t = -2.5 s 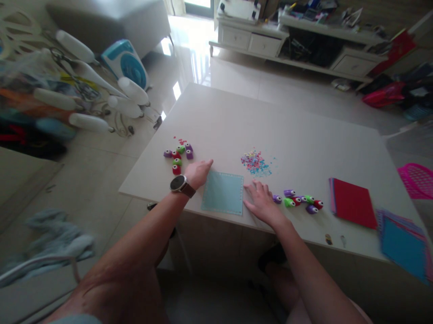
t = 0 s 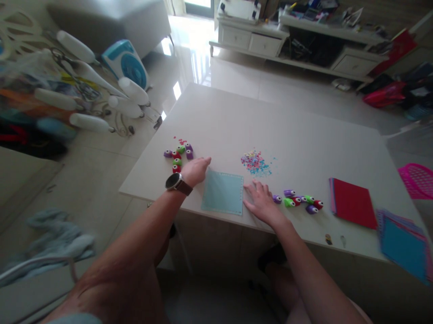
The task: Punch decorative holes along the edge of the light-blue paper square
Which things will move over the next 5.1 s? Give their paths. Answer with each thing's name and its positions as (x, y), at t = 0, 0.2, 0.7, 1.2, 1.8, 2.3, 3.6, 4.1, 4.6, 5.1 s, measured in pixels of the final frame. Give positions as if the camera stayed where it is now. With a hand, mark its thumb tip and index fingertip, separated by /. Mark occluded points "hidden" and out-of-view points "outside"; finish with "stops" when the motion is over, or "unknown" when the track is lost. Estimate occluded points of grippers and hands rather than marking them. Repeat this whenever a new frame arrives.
purple craft punch: hidden hidden (244, 186) (246, 188) (248, 188) (246, 187) (249, 189) (248, 188) (247, 193) (246, 195)
left hand: (200, 170)/(210, 167) (206, 170)/(214, 162) (248, 181)/(241, 173) (249, 183)/(242, 178) (246, 186)/(243, 179) (246, 185)/(243, 179) (248, 191)/(245, 185) stops
right hand: (246, 200)/(244, 188) (246, 200)/(244, 188) (237, 187)/(241, 183) (239, 189)/(240, 186) (242, 190)/(241, 186) (240, 191)/(241, 183) (242, 194)/(243, 191) (240, 194)/(241, 189) (236, 192)/(238, 190) (236, 192)/(237, 186)

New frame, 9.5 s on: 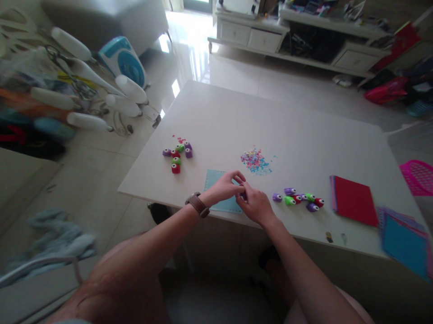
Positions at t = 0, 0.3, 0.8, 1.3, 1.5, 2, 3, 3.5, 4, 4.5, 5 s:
purple craft punch: (244, 193) (244, 193) (246, 191) (253, 185) (249, 186) (251, 185) (247, 193) (245, 197) (243, 197) stops
left hand: (243, 191)/(245, 183) (243, 190)/(245, 183) (247, 186)/(245, 182) (237, 210)/(233, 202) (230, 220)/(232, 210) (227, 214)/(230, 213) (228, 205)/(232, 207) (234, 210)/(231, 207) (232, 201)/(228, 197) (232, 203)/(228, 198) (244, 193)/(229, 196)
right hand: (237, 193)/(237, 186) (239, 192)/(239, 186) (240, 191)/(241, 186) (249, 187)/(249, 184) (247, 186)/(246, 180) (250, 186)/(247, 179) (245, 195)/(245, 196) (246, 200)/(245, 198) (243, 197)/(244, 197) (242, 196)/(242, 196) (239, 196)/(243, 196)

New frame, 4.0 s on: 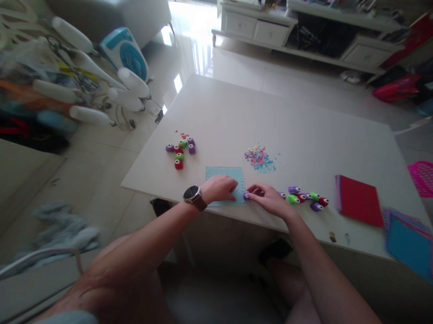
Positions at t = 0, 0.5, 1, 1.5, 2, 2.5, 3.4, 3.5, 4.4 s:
left hand: (234, 198)/(231, 194) (234, 200)/(231, 195) (247, 191)/(232, 193) (246, 192)/(233, 194) (233, 196)/(232, 195) (234, 197)/(231, 195) (234, 194)/(232, 192) (232, 184)/(229, 183) (202, 164)/(204, 163)
right hand: (246, 195)/(247, 194) (245, 193)/(245, 194) (242, 194)/(246, 194) (242, 194)/(249, 194) (252, 193)/(251, 193) (267, 188)/(266, 183) (260, 181)/(260, 178) (261, 179)/(260, 177) (257, 181)/(258, 181)

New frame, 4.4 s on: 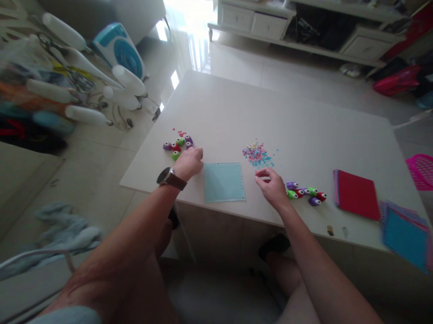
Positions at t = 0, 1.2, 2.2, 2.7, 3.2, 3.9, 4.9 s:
red craft punch: hidden (255, 179) (249, 188) (246, 195) (244, 194) (242, 193) (250, 191)
left hand: (200, 162)/(202, 161) (232, 208)/(236, 207) (234, 196)/(235, 199) (234, 198)/(236, 197) (233, 199)/(233, 193) (242, 200)/(235, 192) (240, 192)/(234, 190)
right hand: (255, 177)/(256, 177) (255, 184)/(251, 178) (245, 192)/(248, 189) (249, 198)/(245, 195) (243, 194)/(245, 195) (242, 193)/(242, 193) (249, 190)/(255, 191)

